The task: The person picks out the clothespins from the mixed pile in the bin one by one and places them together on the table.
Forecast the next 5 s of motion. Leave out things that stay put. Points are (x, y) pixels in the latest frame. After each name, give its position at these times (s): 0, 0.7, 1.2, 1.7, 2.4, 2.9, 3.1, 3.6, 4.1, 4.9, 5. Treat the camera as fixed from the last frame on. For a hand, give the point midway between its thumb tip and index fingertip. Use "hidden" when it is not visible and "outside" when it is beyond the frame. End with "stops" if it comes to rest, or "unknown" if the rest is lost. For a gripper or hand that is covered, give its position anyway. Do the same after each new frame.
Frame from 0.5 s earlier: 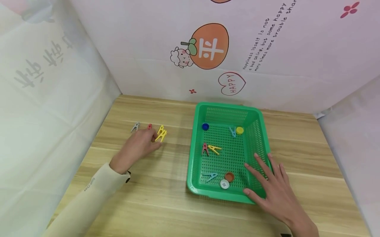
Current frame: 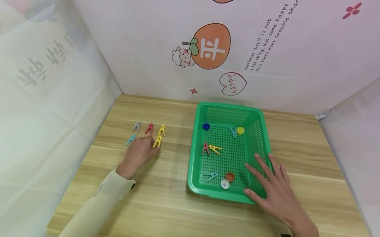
left hand: (160, 149) (160, 153) (161, 152) (159, 142) (187, 132) (210, 128) (219, 129) (226, 140) (217, 146) stops

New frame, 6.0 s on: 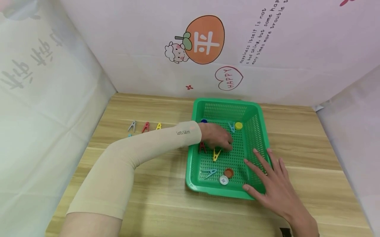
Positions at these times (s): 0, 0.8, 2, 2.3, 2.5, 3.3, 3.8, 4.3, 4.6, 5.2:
yellow clothespin: (216, 155) (219, 147) (151, 121) (134, 129) (126, 138) (119, 155) stops
left hand: (223, 149) (217, 143) (150, 126) (133, 137) (127, 145) (121, 164) (119, 155) (141, 140) (159, 127) (201, 111)

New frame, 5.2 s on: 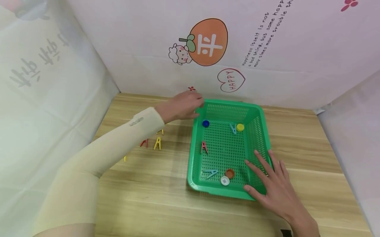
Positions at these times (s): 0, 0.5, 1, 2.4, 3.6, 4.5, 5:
light blue clothespin: (233, 128) (233, 128) (233, 128) (230, 132) (219, 131) (174, 125) (153, 136)
left hand: (203, 111) (228, 114) (245, 121) (234, 126) (220, 129) (172, 129) (151, 140)

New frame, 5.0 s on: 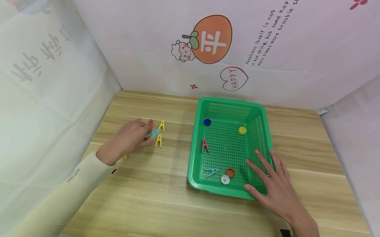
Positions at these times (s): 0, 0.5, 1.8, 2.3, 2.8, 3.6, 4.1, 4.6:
light blue clothespin: (154, 134) (143, 142) (142, 151) stops
light blue clothespin: (211, 171) (211, 171) (211, 171) (211, 171) (211, 171) (211, 171) (216, 170) (216, 152)
left hand: (152, 137) (144, 147) (142, 148) (165, 131) (208, 136) (214, 174) (214, 170) (213, 155)

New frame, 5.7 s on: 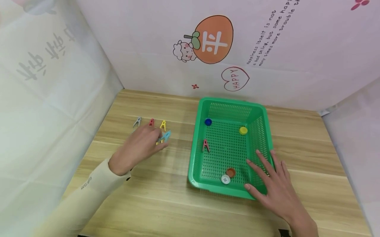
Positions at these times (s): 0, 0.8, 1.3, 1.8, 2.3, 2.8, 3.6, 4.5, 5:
light blue clothespin: (165, 137) (157, 153) (156, 154) stops
red clothespin: (205, 145) (205, 145) (205, 145) (205, 145) (205, 145) (205, 145) (205, 145) (216, 145) (222, 150)
left hand: (165, 146) (158, 162) (158, 162) (160, 144) (186, 133) (207, 126) (214, 137) (221, 145) (220, 149)

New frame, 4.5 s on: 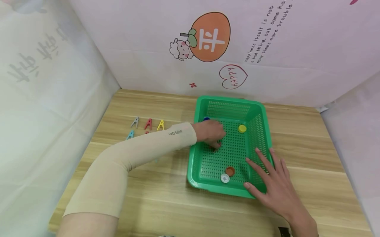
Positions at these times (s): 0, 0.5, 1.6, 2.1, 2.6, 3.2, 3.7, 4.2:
red clothespin: (215, 145) (221, 149) (203, 137) (170, 135) (141, 143) (123, 155) (117, 165) (116, 169)
left hand: (220, 144) (219, 148) (198, 138) (167, 138) (140, 150) (126, 163) (121, 172) (121, 175)

